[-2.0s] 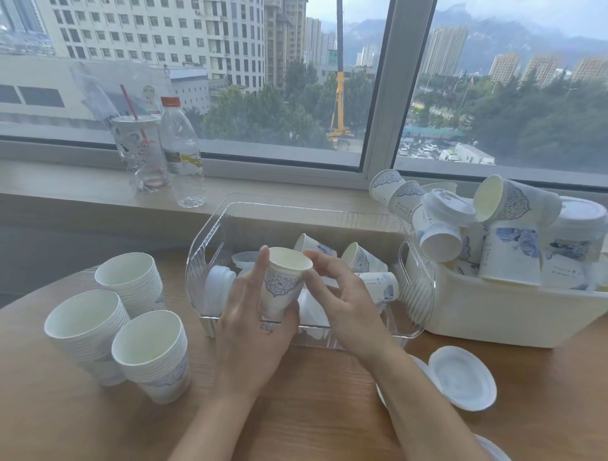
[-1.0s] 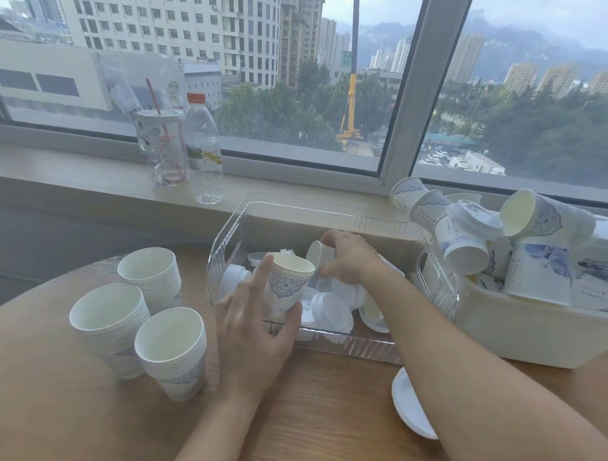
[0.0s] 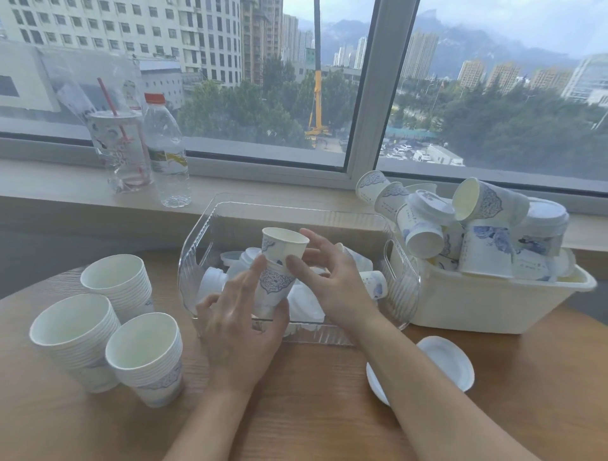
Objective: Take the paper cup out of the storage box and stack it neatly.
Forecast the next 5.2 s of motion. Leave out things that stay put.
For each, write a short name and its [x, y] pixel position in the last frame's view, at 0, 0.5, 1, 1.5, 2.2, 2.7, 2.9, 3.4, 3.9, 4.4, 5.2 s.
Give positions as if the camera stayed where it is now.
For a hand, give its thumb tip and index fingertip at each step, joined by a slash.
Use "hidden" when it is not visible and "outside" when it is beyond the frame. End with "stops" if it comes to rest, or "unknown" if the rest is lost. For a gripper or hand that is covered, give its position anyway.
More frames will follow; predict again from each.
stack of blue-patterned paper cups: [273, 287] [274, 280] [272, 276] [276, 278] [274, 278] [279, 274] [279, 275] [297, 275] [385, 277] [456, 227] [459, 226]
blue-patterned paper cup: [371, 286] [371, 286] [347, 288] [304, 229] hidden hidden hidden hidden hidden hidden hidden
blue-patterned paper cup: [356, 259] [356, 259] [356, 259] [356, 259] [356, 259] [340, 261] [334, 241] [318, 235] hidden hidden hidden
blue-patterned paper cup: [489, 203] [489, 203] [489, 203] [489, 203] [489, 203] [489, 203] [489, 203] [489, 203] [489, 203] [491, 203] [484, 158]
left hand: [280, 297]/[255, 255] [281, 295]/[258, 255] [280, 294]/[255, 254] [283, 298]/[259, 257] [283, 296]/[253, 252] [285, 298]/[259, 254] [285, 297]/[260, 253] [298, 296]/[280, 247] [401, 301]/[370, 234] [471, 245]/[445, 180] [476, 241]/[454, 178]
right hand: [289, 257]/[299, 230] [297, 278]/[292, 256] [354, 294]/[337, 256] [315, 232]/[330, 211] [293, 267]/[288, 249] [338, 270]/[335, 246] [329, 246]/[335, 225] [323, 247]/[328, 220] [411, 251]/[399, 234] [512, 199]/[510, 163] [534, 158]/[540, 119]

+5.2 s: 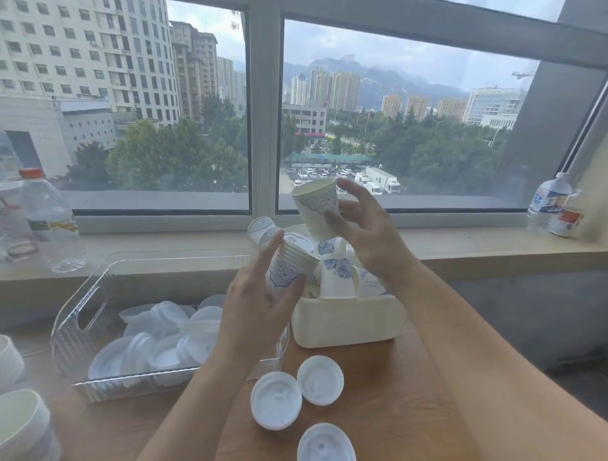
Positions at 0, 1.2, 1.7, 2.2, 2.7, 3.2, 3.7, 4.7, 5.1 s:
stack of blue-patterned paper cups: [287, 267] [76, 442] [85, 420] [32, 411] [12, 406] [21, 403] stops
stack of white paper cups: [23, 428] [23, 428] [19, 429] outside outside outside stops
blue floral paper cup: [337, 277] [337, 277] [337, 277] [337, 277] [337, 277] [337, 277] [337, 277] [350, 270] [352, 303]
left hand: [300, 278]/[278, 231] outside [22, 445]/outside outside outside [96, 442]/[40, 375] [293, 318]/[272, 267] [366, 300]/[337, 248] [361, 327]/[349, 276]
right hand: [326, 213]/[334, 182] outside/[90, 391] [42, 454]/[97, 378] outside/[56, 374] [3, 433]/[41, 382] [148, 404]/[160, 344] [335, 301]/[339, 265] [373, 284]/[372, 265] [381, 291]/[368, 283]

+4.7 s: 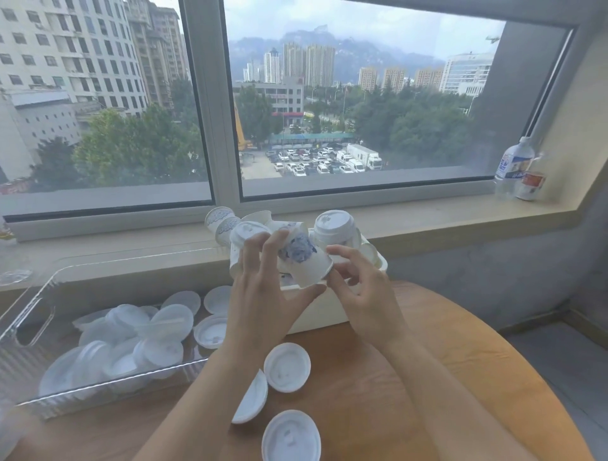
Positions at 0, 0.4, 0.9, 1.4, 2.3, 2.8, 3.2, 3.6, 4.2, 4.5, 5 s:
blue floral paper cup: [304, 257] [308, 290] [288, 283] [277, 295] [281, 325] [250, 314] [193, 285] [206, 281] [197, 302] [199, 316] [189, 344]
blue-patterned paper cup: hidden hidden [334, 266] [317, 264] [290, 276] hidden hidden hidden hidden hidden hidden
lidded paper cup: [246, 241] [246, 241] [246, 241] [246, 241] [246, 241] [246, 241] [249, 251] [251, 243] [255, 240] [256, 253] hidden
blue-patterned paper cup: hidden hidden hidden hidden hidden hidden hidden hidden [230, 253] [228, 265] [184, 294]
left hand: [320, 286]/[285, 236] [318, 312]/[302, 263] [296, 303]/[274, 266] [285, 317]/[264, 279] [299, 338]/[265, 277] [272, 327]/[226, 272] [209, 294]/[168, 255] [222, 286]/[188, 251] [210, 311]/[178, 268] [210, 326]/[176, 280] [202, 355]/[159, 302]
right hand: [326, 269]/[325, 249] [335, 275]/[321, 268] [346, 266]/[351, 253] [326, 278]/[335, 249] [300, 276]/[314, 244] [283, 303]/[271, 285] [252, 253]/[272, 235] [238, 255]/[267, 239] [247, 257]/[274, 245] [240, 265]/[259, 242] [194, 316]/[201, 268]

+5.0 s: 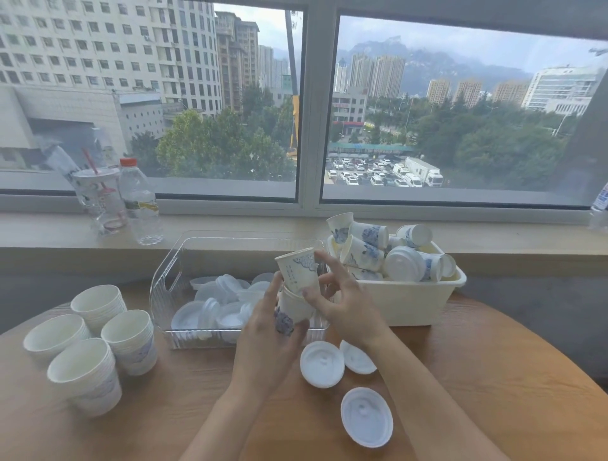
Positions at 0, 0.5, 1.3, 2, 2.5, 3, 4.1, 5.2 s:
blue floral paper cup: [292, 312] [276, 322] [227, 299] [240, 301] [239, 303] [238, 299] [241, 302] [204, 323]
blue-patterned paper cup: [298, 270] [281, 286] hidden hidden hidden hidden hidden hidden
small blue-patterned paper cup: [309, 216] [309, 216] [297, 270] [291, 257] [249, 274] hidden hidden hidden
blue-patterned paper cup: [318, 227] [318, 227] [318, 227] [318, 227] [318, 227] [318, 227] [266, 269] hidden
left hand: [304, 322]/[279, 272] [287, 330]/[259, 281] [235, 309]/[212, 272] [242, 311]/[221, 277] [240, 308]/[219, 280] [239, 308]/[220, 281] [242, 310]/[225, 283] [210, 341]/[169, 299]
right hand: [305, 288]/[312, 251] [295, 291]/[292, 264] [298, 277]/[302, 256] [291, 262]/[288, 258] [264, 273]/[257, 269] [268, 289]/[282, 259] [277, 265]/[283, 239] [191, 336]/[203, 301]

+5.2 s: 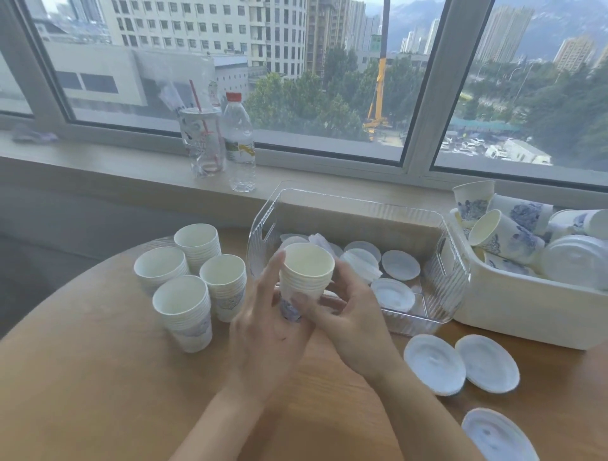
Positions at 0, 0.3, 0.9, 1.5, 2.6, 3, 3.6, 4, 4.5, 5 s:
blue floral paper cup: [303, 284] [280, 313] [255, 312] [245, 308] stops
blue floral paper cup: [505, 239] [505, 239] [505, 239] [505, 239] [517, 236] [486, 221] [489, 219] [489, 229] [539, 232] [506, 226]
blue floral paper cup: [521, 215] [521, 215] [521, 215] [521, 215] [521, 215] [537, 206] [542, 184] [579, 174] [603, 165] [578, 160]
left hand: [315, 308]/[279, 249] [237, 343]/[200, 295] [189, 329]/[165, 293] [348, 311]/[335, 263] [502, 233]/[506, 234] [481, 208]/[491, 208] [509, 209]/[481, 169] [531, 238]/[493, 168] outside/[590, 153] [565, 233]/[551, 163]
right hand: [295, 298]/[309, 259] [265, 332]/[283, 292] [237, 333]/[258, 290] [403, 314]/[402, 264] [547, 219]/[539, 186] [564, 210]/[557, 185] [560, 213]/[546, 193] [604, 208]/[585, 182] outside [596, 204]/outside

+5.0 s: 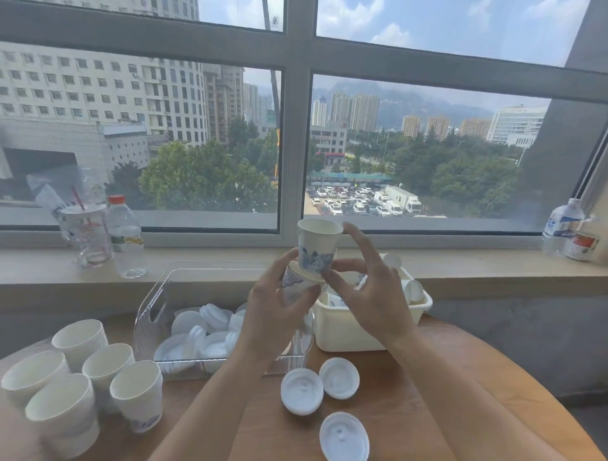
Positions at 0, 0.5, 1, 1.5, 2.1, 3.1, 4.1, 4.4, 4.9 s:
blue floral paper cup: [300, 284] [285, 281] [277, 279] [282, 281] [302, 273] [289, 282] [303, 276] [302, 280] [302, 283]
blue floral paper cup: [318, 245] [292, 265] hidden hidden hidden hidden hidden hidden hidden
blue-patterned paper cup: hidden hidden hidden [329, 284] [329, 284] [324, 285] [312, 250] [309, 258] hidden
left hand: [317, 286]/[305, 249] [301, 284]/[276, 251] [293, 277]/[275, 258] [294, 285]/[280, 260] [314, 284]/[298, 248] [298, 292]/[287, 265] [313, 285]/[294, 246] [313, 286]/[290, 247] [309, 293]/[297, 263]
right hand: [323, 270]/[344, 223] [317, 287]/[308, 263] [323, 265]/[314, 253] [332, 251]/[327, 248] [330, 263]/[324, 261] [330, 286]/[318, 270] [320, 261]/[323, 231] [326, 268]/[325, 244] [334, 290]/[324, 274]

